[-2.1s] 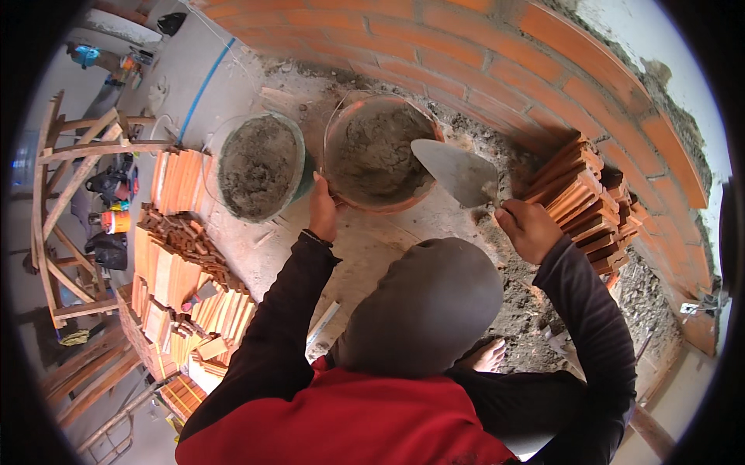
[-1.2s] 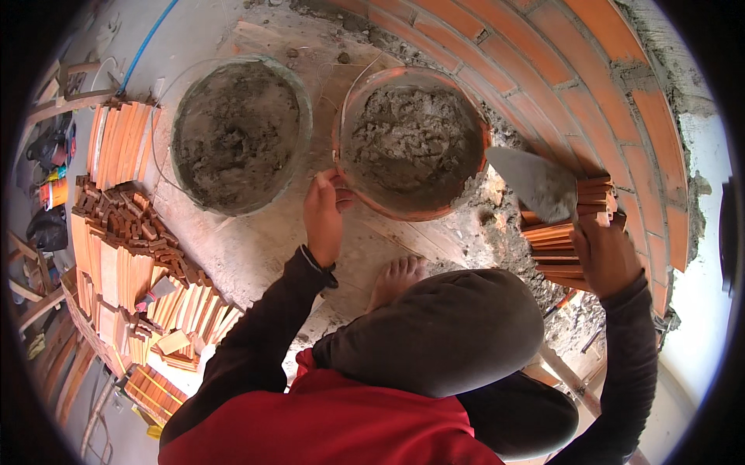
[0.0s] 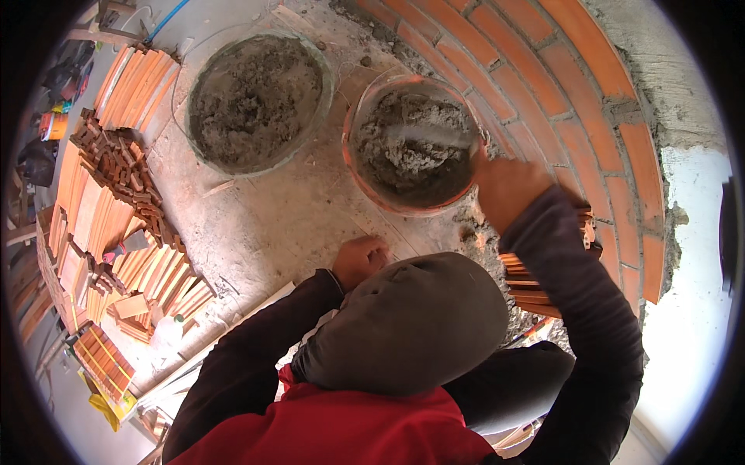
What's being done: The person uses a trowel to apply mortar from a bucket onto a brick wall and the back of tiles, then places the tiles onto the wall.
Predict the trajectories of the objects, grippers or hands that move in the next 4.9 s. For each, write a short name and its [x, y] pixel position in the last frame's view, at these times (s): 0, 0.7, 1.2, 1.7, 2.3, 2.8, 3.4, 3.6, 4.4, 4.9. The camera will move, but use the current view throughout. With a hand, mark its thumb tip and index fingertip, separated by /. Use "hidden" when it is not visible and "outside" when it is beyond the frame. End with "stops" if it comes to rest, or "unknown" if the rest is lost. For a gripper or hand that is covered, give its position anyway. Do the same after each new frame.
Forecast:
steel trowel with wooden handle: [442, 137] [462, 156] [463, 133] [464, 126] [486, 122] [498, 155] [475, 122] [459, 182] [458, 159] [460, 161]
left hand: [386, 254]/[384, 251] [394, 268]/[389, 265] [394, 264]/[392, 260] stops
right hand: [489, 178]/[492, 172] [519, 183]/[520, 180] [521, 162]/[525, 158] [512, 153]/[521, 149] [517, 127]/[522, 117] [545, 178]/[554, 172] [528, 159]/[538, 160] [499, 208]/[508, 203] [516, 187]/[521, 177] [508, 189]/[513, 180]

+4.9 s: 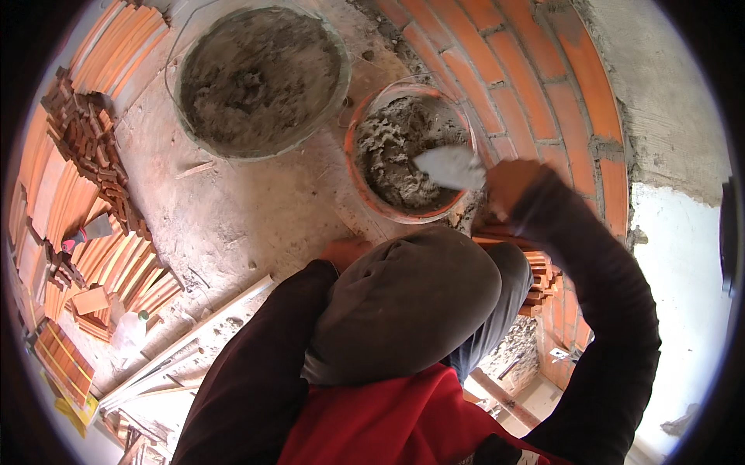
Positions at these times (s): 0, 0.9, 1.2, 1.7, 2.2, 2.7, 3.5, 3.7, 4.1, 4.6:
steel trowel with wooden handle: [458, 169] [445, 186] [460, 191] [421, 167] [446, 180] [450, 182] [464, 139] [421, 169] [426, 171] [392, 150]
right hand: [500, 200]/[503, 192] [471, 201]/[487, 205] [485, 222]/[500, 226] [465, 193]/[475, 199] [487, 191]/[502, 190] [473, 195]/[492, 199] [482, 203]/[488, 199] [463, 197]/[473, 206] [458, 186]/[473, 194] [432, 183]/[428, 170]

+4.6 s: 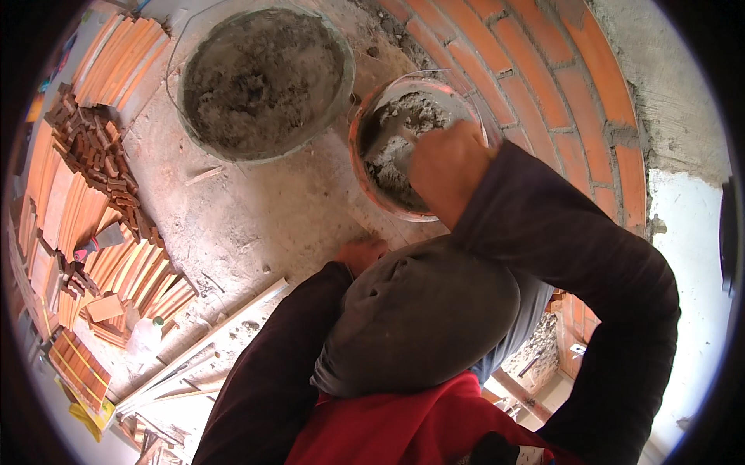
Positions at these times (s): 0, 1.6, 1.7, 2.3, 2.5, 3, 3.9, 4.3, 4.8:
steel trowel with wooden handle: [402, 145] [434, 141] [434, 144] [479, 132] [461, 163] [425, 193] [415, 166] [448, 182] [474, 176]
orange mortar bucket: [417, 148] [417, 148] [417, 148] [417, 148] [417, 148] [417, 148] [416, 155] [430, 156] [430, 158]
left hand: [384, 258]/[381, 253] [376, 253]/[380, 246] [376, 253]/[379, 247] [373, 257]/[376, 251] [376, 257]/[377, 250] [376, 258]/[376, 253] [379, 213]/[372, 189] [394, 229]/[385, 201] [374, 194]/[373, 175]
right hand: [445, 178]/[441, 165] [496, 190]/[493, 174] [494, 202]/[491, 187] [506, 162]/[527, 168] [484, 175]/[501, 179] [441, 197]/[460, 218] [455, 185]/[469, 206] [484, 197]/[501, 194] [502, 192]/[513, 188]

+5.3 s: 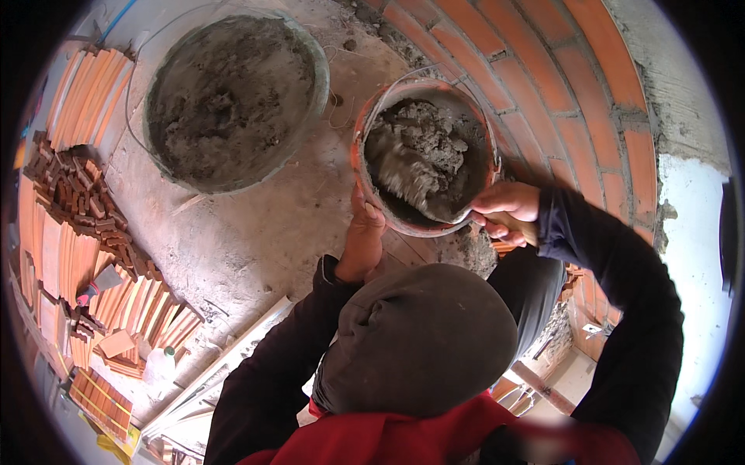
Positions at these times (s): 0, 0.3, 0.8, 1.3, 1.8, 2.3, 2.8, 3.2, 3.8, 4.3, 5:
steel trowel with wooden handle: [442, 209] [472, 182] [476, 156] [444, 191] [467, 177] [452, 191] [473, 181] [461, 189] [462, 180] [509, 144] [444, 189]
left hand: [368, 208]/[363, 180] [366, 208]/[364, 179] [373, 203]/[363, 175] [375, 202]/[372, 175] [371, 201]/[367, 175] [378, 207]/[377, 174] [375, 205]/[370, 174] [377, 204]/[376, 173] [376, 201]/[369, 168] [370, 204]/[361, 173] [370, 207]/[358, 177]
right hand: [472, 201]/[486, 222] [528, 197]/[534, 230] [513, 183]/[528, 180] [501, 204]/[514, 200] [503, 196]/[513, 189] [497, 205]/[511, 233] [516, 203]/[532, 202] [507, 196]/[525, 190] [504, 190]/[526, 185] [560, 184]/[571, 173] [484, 220]/[493, 228]

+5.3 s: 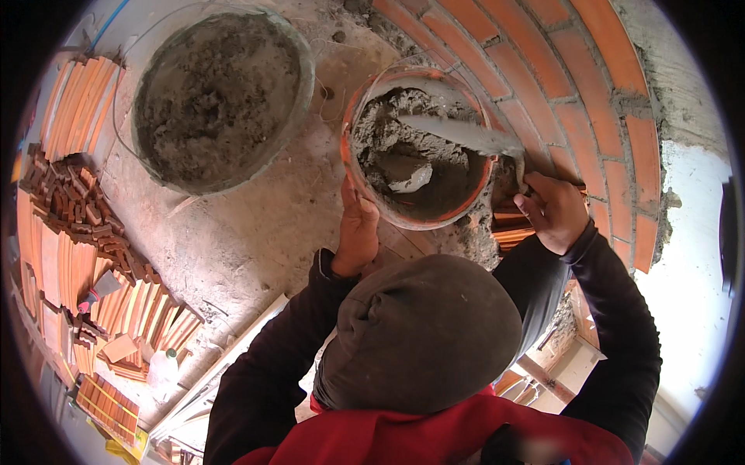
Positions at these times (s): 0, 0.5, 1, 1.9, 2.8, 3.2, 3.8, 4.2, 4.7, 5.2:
steel trowel with wooden handle: [475, 137] [447, 142] [495, 150] [438, 193] [443, 160] [442, 193] [489, 166] [476, 185] [445, 197] [433, 198]
left hand: [361, 201]/[353, 165] [364, 195]/[358, 168] [361, 195]/[362, 168] [355, 199]/[355, 190] [338, 189]/[350, 175] [351, 189]/[358, 173] [356, 190]/[358, 173] [355, 189]/[361, 178] [351, 185]/[364, 190] [345, 190]/[356, 184]
right hand: [515, 199]/[524, 197] [498, 171]/[517, 173] [560, 164]/[561, 151] [481, 208]/[483, 194] [489, 198]/[494, 222] [482, 193]/[510, 204] [567, 162]/[556, 152] [545, 174]/[533, 163] [513, 194]/[503, 184] [467, 240]/[464, 224]

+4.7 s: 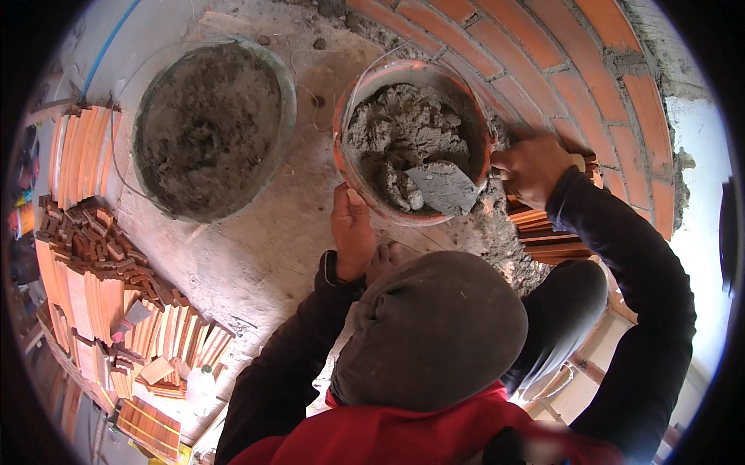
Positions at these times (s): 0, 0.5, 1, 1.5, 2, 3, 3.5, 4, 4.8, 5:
steel trowel with wooden handle: [449, 188] [439, 189] [464, 180] [603, 200] [624, 277] [637, 248] [620, 235] [637, 249] [644, 280] [647, 278]
orange mortar bucket: [412, 143] [414, 141] [418, 128] stops
left hand: [352, 192]/[366, 193] [348, 196]/[359, 188] [319, 199]/[336, 196] [319, 207]/[329, 226] [630, 317]/[600, 287] [603, 242]/[591, 242] [597, 237]/[587, 231] [599, 248]/[586, 245] [613, 286]/[606, 274] [623, 293]/[614, 273]
right hand: [517, 176]/[506, 166] [478, 228]/[474, 212] [485, 209]/[482, 199] [597, 258]/[598, 251] [592, 290]/[594, 284] [609, 258]/[620, 262] [590, 265]/[601, 260] [607, 260]/[618, 264] [630, 301]/[627, 304] [637, 305]/[636, 304]

